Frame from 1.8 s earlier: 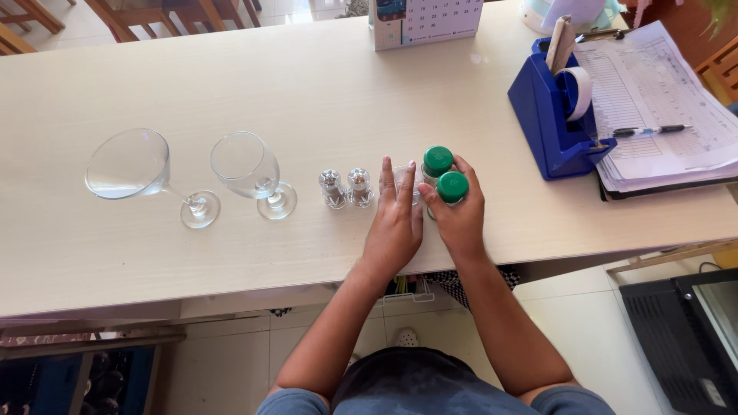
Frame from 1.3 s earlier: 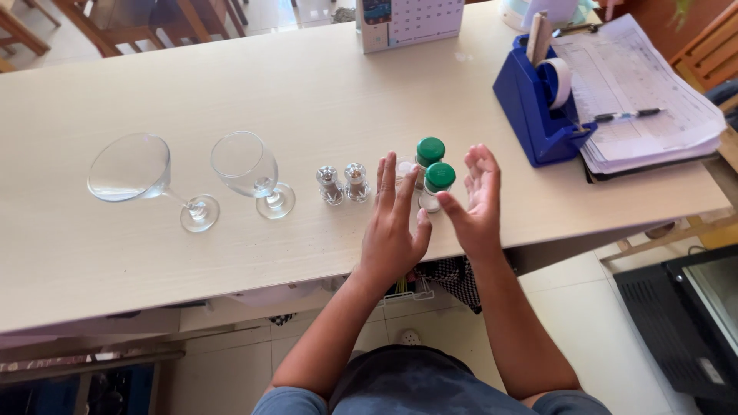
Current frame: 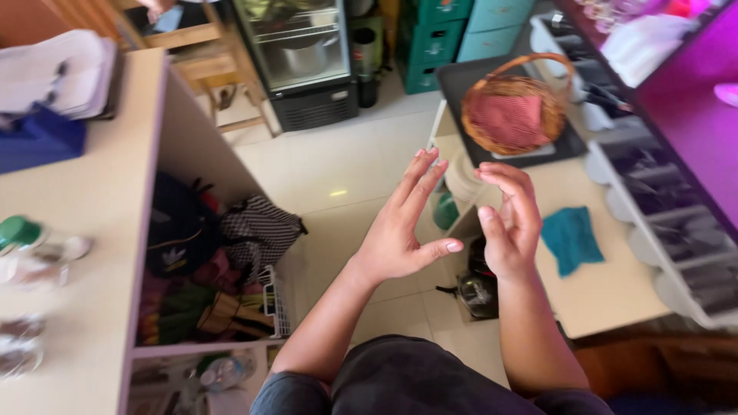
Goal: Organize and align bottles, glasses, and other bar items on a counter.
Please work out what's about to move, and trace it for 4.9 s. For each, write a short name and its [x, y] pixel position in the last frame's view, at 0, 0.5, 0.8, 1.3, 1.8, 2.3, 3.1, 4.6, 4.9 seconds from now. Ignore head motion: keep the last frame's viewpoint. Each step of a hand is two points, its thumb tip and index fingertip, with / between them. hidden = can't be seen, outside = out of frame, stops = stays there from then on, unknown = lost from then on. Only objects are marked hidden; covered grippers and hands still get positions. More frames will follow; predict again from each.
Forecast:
left hand: [464, 248]/[442, 161] [672, 314]/[687, 220] outside [731, 232]/outside outside outside outside outside outside
right hand: [484, 205]/[486, 174] [725, 279]/[736, 254] outside outside outside outside outside outside outside

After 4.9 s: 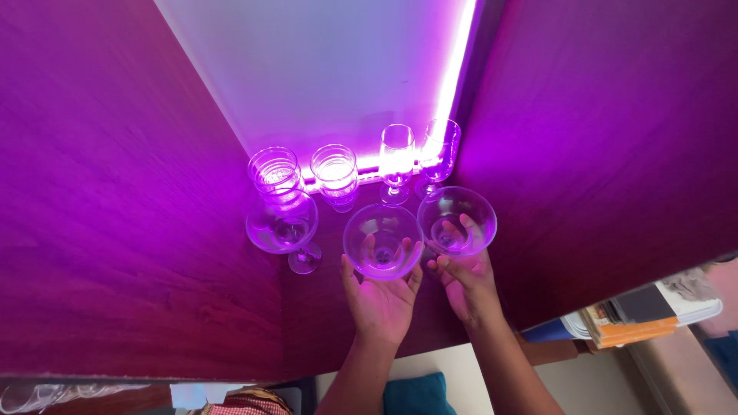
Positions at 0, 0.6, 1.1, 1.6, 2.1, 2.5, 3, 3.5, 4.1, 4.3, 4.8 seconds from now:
clear margarita glass: [383, 244] [378, 305] [470, 398] outside hidden hidden hidden hidden hidden hidden hidden
clear margarita glass: [454, 225] [482, 317] outside outside hidden hidden hidden hidden hidden hidden hidden
left hand: [343, 255]/[373, 236] [328, 323]/[369, 297] [409, 402]/[458, 384] outside unknown
right hand: [442, 259]/[464, 217] [466, 363]/[493, 300] outside outside unknown

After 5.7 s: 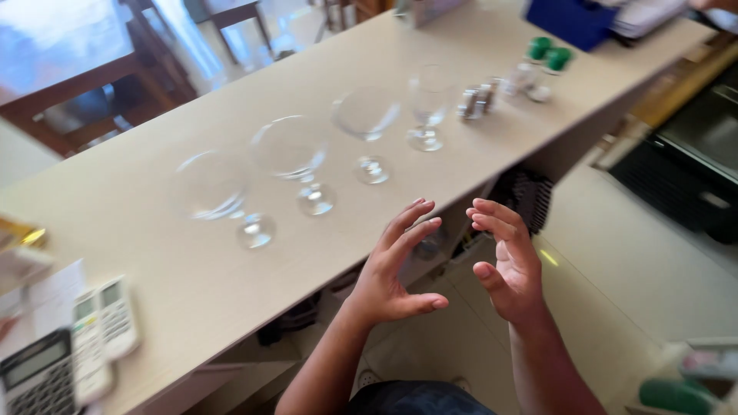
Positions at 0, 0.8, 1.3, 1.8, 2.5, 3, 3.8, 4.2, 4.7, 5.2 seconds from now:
left hand: [448, 303]/[436, 221] outside outside outside outside unknown
right hand: [480, 267]/[479, 216] outside outside outside outside unknown

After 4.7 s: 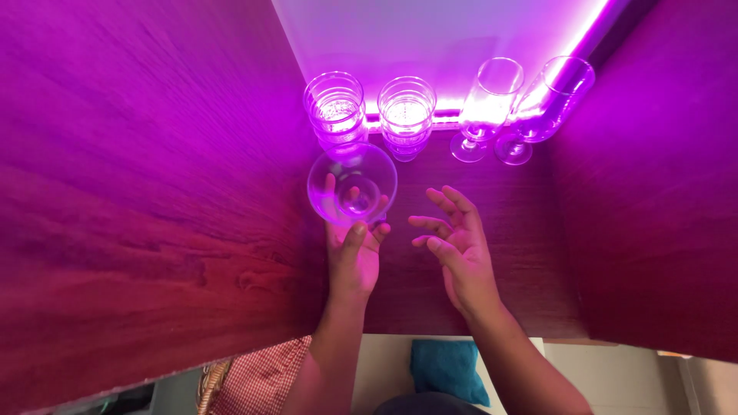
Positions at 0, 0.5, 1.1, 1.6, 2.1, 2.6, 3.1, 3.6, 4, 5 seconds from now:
clear margarita glass: [353, 189] [418, 233] [585, 398] outside outside hidden hidden hidden hidden hidden
left hand: [361, 224]/[328, 180] [415, 306]/[401, 220] outside/[579, 378] outside unknown
right hand: [429, 241]/[445, 187] [505, 306]/[525, 248] outside outside outside unknown

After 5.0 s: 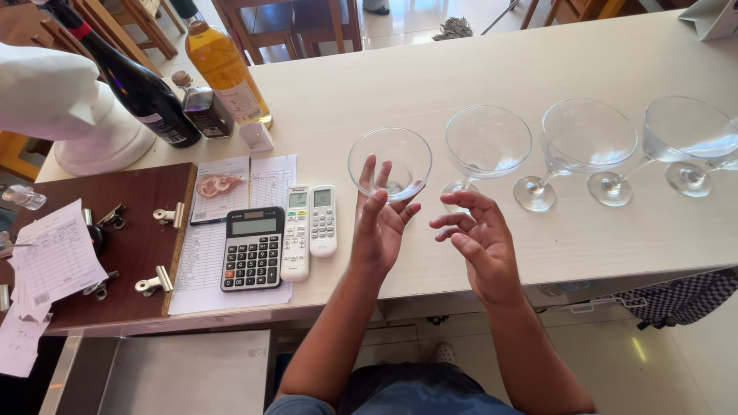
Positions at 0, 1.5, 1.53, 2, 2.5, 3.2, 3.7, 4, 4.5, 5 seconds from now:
left hand: [379, 192]/[371, 156] outside outside outside outside unknown
right hand: [456, 237]/[457, 194] outside outside outside outside unknown

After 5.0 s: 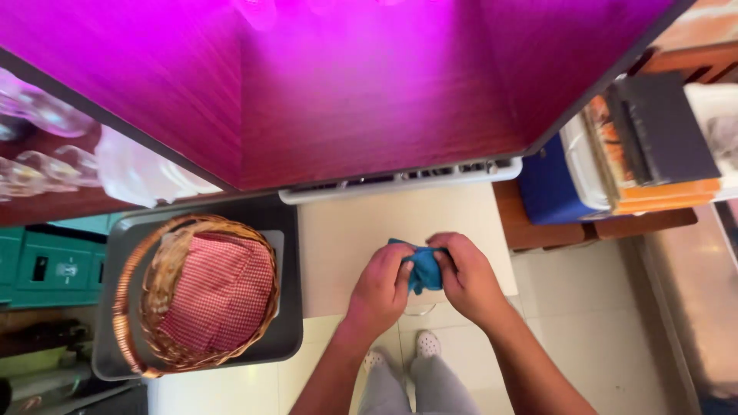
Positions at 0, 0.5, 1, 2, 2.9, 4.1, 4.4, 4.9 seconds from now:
teal cloth: [422, 267] [460, 274] [379, 229] [402, 105] [383, 113] [425, 122] [420, 122] [337, 130]
left hand: [409, 266]/[409, 256] [441, 297]/[454, 260] [353, 246]/[349, 193] [330, 101]/[343, 100] [372, 97]/[361, 68] [423, 122]/[417, 89] [407, 133]/[404, 98] [322, 138]/[308, 106]
right hand: [439, 254]/[433, 247] [486, 246]/[483, 227] [386, 235]/[387, 171] [455, 72]/[445, 53] [429, 91]/[442, 32] [432, 124]/[439, 89] [414, 127]/[429, 89] [329, 133]/[341, 96]

